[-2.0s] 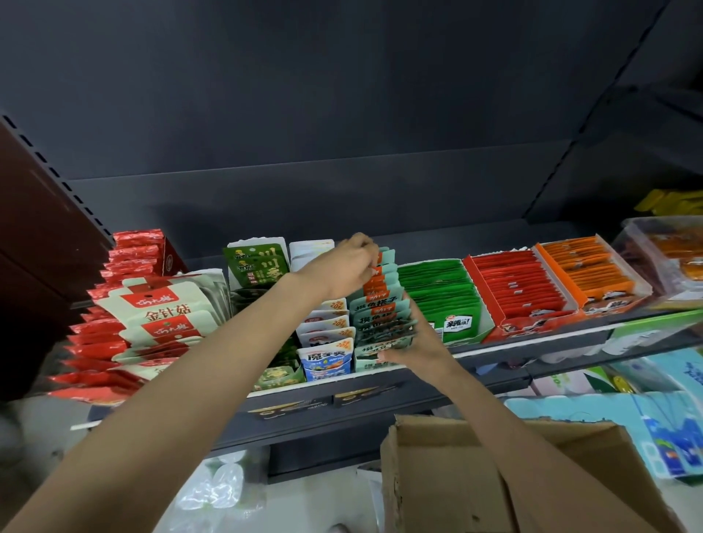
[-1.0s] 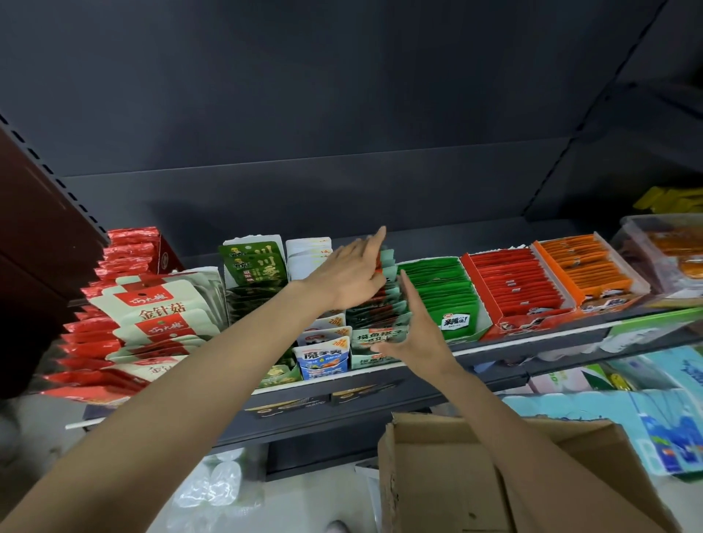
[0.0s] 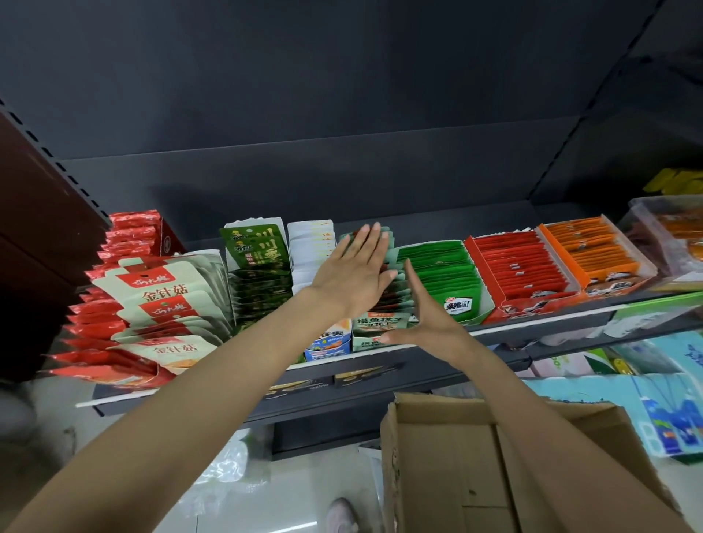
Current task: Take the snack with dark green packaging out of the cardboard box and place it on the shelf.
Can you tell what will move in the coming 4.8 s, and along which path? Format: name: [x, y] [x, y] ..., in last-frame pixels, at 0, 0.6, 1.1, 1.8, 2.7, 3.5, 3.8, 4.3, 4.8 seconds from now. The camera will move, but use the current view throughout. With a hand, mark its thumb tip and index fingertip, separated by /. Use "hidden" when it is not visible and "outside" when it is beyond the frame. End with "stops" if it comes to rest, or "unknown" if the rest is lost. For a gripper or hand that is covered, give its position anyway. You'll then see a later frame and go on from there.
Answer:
bunch of teal and orange snack packets: [390, 297] [389, 292] [386, 303] [388, 300] [368, 316] stops
bunch of white and blue snack packets: [311, 264] [311, 264] [311, 264] [311, 264] [311, 264] [311, 264] [311, 264] [323, 290] [324, 290]
left hand: [391, 266]/[383, 228] [402, 301]/[387, 250] [385, 272]/[387, 233] [375, 331]/[377, 272] [331, 307]/[330, 264] [272, 282]/[284, 257] [286, 244]/[307, 224] [314, 242]/[311, 225] [313, 249]/[309, 234]
right hand: [376, 340]/[405, 263] [386, 341]/[402, 264] [377, 323]/[405, 282] [388, 319]/[406, 285] [375, 338]/[373, 262] [362, 292]/[359, 245] [306, 293]/[318, 246] [310, 294]/[323, 254] [315, 302]/[317, 262]

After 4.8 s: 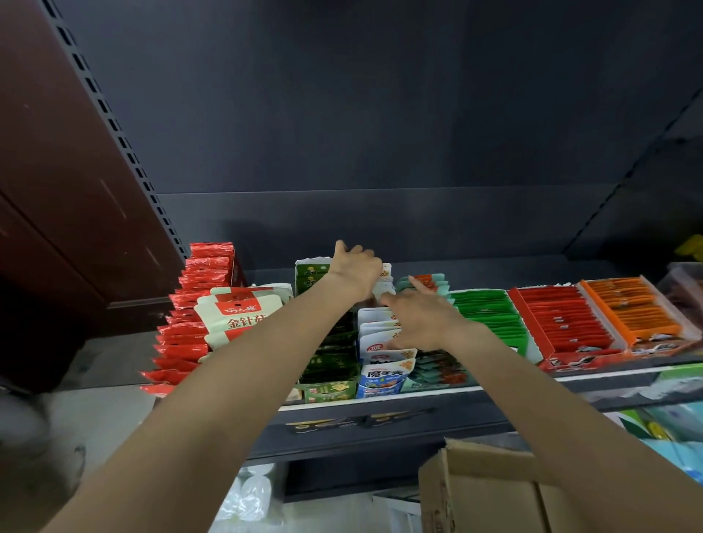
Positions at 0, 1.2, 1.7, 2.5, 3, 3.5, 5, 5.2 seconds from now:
bunch of white and blue snack packets: [380, 327] [380, 327] [379, 336] [378, 334] [382, 327] [382, 327] [384, 346] [385, 344]
left hand: [372, 288]/[367, 274] [367, 287]/[365, 283] [366, 294]/[364, 291] [375, 303]/[374, 286] [378, 306]/[367, 292] [374, 297]/[372, 292] [348, 304]/[373, 269] [356, 302]/[364, 266]
right hand: [377, 340]/[377, 301] [377, 302]/[380, 274] [383, 346]/[374, 299] [393, 335]/[379, 295] [366, 362]/[364, 369] [368, 373]/[366, 355] [402, 355]/[392, 297] [381, 345]/[390, 286]

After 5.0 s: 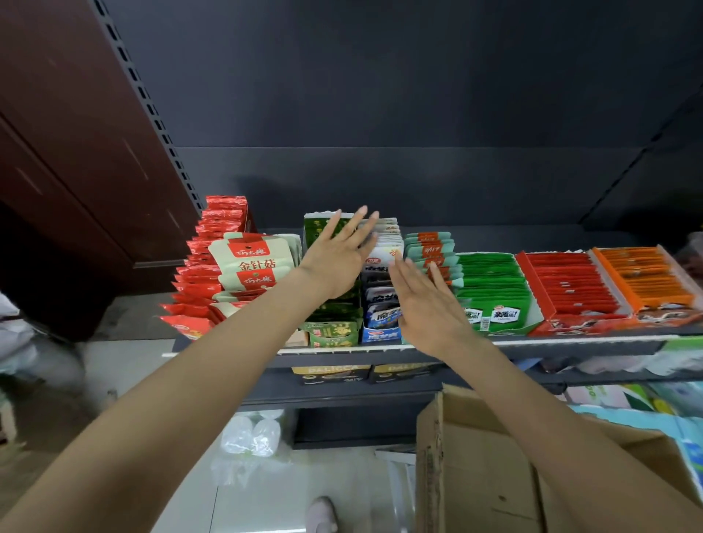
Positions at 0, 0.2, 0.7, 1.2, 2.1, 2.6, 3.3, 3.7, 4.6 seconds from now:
bunch of white and blue snack packets: [381, 286] [380, 283] [384, 288] [385, 282] [382, 280] [384, 282] [377, 299] stops
bunch of dark green snack packets: [338, 306] [338, 306] [338, 306] [338, 306] [338, 306] [338, 306] [338, 306] [338, 306] [334, 276]
left hand: [353, 256]/[379, 224] [360, 254]/[370, 221] [380, 273]/[392, 241] [378, 262]/[385, 231] [372, 254]/[366, 221] [374, 262]/[380, 239] [348, 238]/[359, 215] [310, 239]/[307, 235] [317, 234]/[315, 228]
right hand: [403, 306]/[395, 250] [383, 296]/[394, 240] [392, 281]/[409, 230] [415, 277]/[410, 275] [391, 312]/[394, 254] [396, 293]/[398, 251] [383, 256]/[382, 224] [348, 273]/[341, 244] [331, 254]/[337, 244]

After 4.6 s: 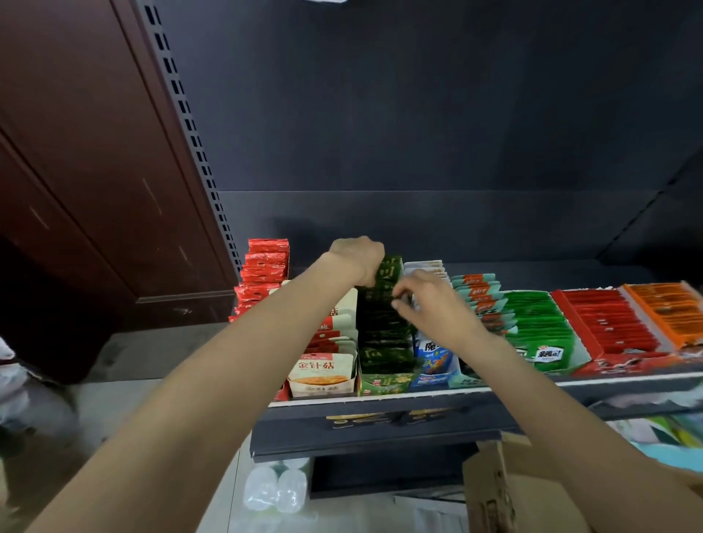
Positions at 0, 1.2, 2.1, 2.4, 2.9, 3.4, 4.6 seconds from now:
left hand: [370, 278]/[367, 272] [366, 293]/[364, 283] [379, 305]/[372, 277] [374, 304]/[372, 277] [375, 309]/[385, 258] [374, 306]/[375, 263] [370, 284]/[364, 275]
right hand: [390, 299]/[392, 288] [396, 290]/[385, 283] [392, 348]/[372, 308] [384, 340]/[369, 311] [389, 369]/[397, 362] [380, 347]/[380, 338] [387, 341]/[394, 278]

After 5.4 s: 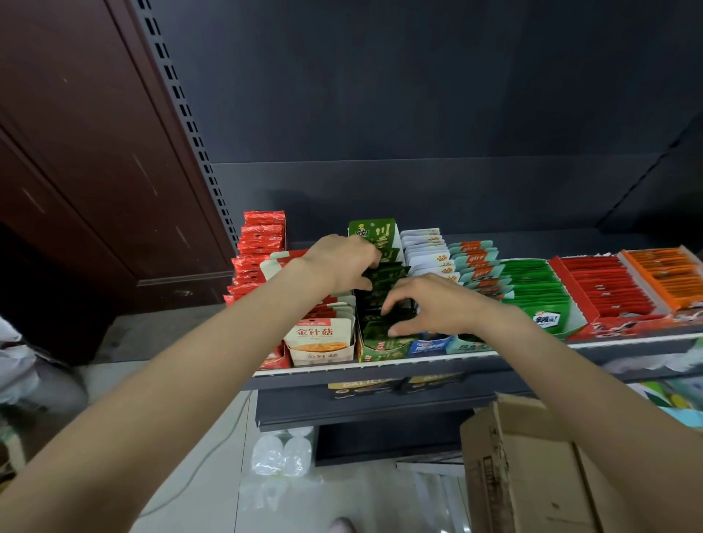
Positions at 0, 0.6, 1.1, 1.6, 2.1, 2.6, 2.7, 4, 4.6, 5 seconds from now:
left hand: [372, 279]/[377, 258] [379, 300]/[364, 285] [377, 324]/[375, 307] [363, 319]/[379, 332] [359, 318]/[377, 332] [358, 316]/[378, 333] [364, 314]/[380, 328] [377, 322]/[363, 280] [388, 317]/[370, 262] [384, 316]/[364, 259]
right hand: [386, 329]/[378, 313] [386, 324]/[383, 310] [380, 319]/[396, 322] [394, 300]/[392, 304] [387, 332]/[389, 314] [394, 297]/[409, 312] [394, 299]/[410, 313] [392, 303]/[380, 299] [390, 288]/[374, 269] [385, 273]/[378, 274]

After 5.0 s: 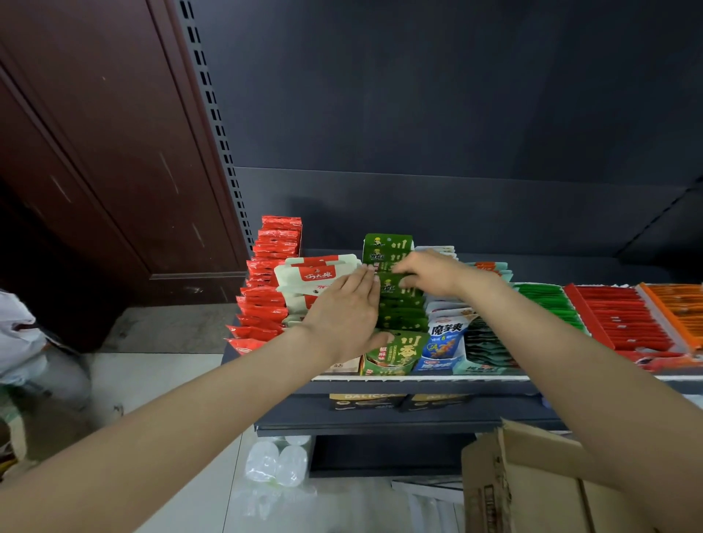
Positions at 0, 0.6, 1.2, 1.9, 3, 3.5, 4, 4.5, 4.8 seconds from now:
bunch of dark green snack packets: [397, 301] [390, 258] [411, 297] [411, 302] [406, 311] [406, 311] [400, 315] [395, 307] [394, 307]
left hand: [394, 329]/[378, 271] [417, 341]/[407, 261] [409, 329]/[389, 263] [418, 337]/[391, 262] [393, 277]/[389, 238] [378, 303]/[376, 271] [374, 277]/[383, 268] [386, 260]/[394, 256] [387, 251]/[396, 250]
right hand: [397, 286]/[390, 287] [437, 264]/[404, 235] [399, 268]/[386, 268] [395, 270]/[393, 280] [440, 281]/[428, 234] [446, 311]/[429, 263] [439, 306]/[416, 273] [435, 290]/[409, 266] [424, 286]/[408, 258]

